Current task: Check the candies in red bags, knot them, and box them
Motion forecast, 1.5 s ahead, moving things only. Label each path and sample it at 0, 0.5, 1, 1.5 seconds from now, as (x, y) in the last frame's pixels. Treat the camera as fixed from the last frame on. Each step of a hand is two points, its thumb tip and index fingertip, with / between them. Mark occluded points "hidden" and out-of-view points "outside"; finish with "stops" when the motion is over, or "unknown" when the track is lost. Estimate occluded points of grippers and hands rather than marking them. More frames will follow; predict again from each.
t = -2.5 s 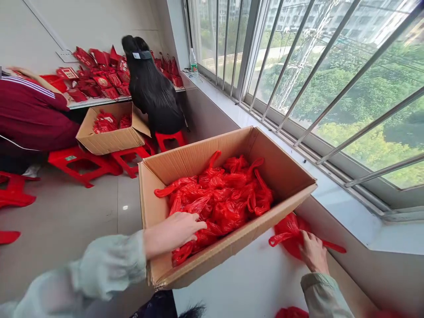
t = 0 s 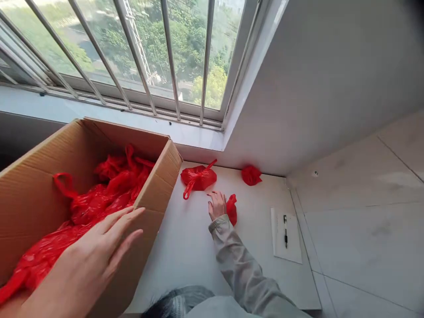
red plastic bag of candies: (231, 210) (234, 210) (223, 215) (218, 215)
left hand: (160, 227)/(163, 207) (231, 226)/(229, 217) (219, 220)/(216, 216) (211, 214)/(208, 208)
right hand: (209, 203)/(208, 195) (240, 230)/(246, 219) (232, 221)/(232, 213) (230, 195)/(230, 191)

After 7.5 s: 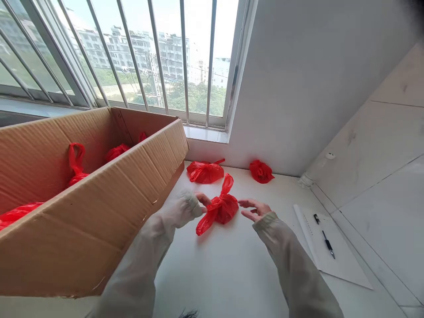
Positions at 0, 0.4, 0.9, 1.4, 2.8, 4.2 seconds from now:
red plastic bag of candies: hidden (222, 211) (222, 208) (221, 210) (228, 214) (226, 203)
right hand: (242, 217)/(236, 209) (224, 208)/(222, 202) (231, 204)/(231, 204) (238, 207)/(237, 206) (234, 202)/(231, 202) (248, 188)/(251, 192)

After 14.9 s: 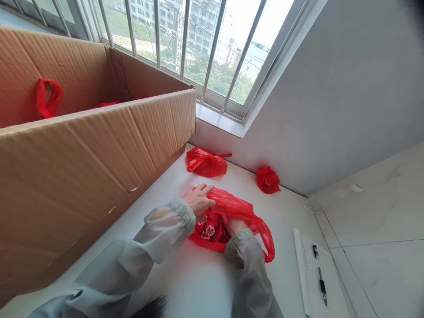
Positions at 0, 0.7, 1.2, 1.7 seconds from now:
left hand: (201, 216)/(209, 213) (198, 208)/(215, 188) (191, 207)/(215, 181) (184, 205)/(209, 181)
right hand: (217, 209)/(218, 201) (226, 205)/(220, 206) (217, 209)/(209, 204) (200, 215)/(201, 202)

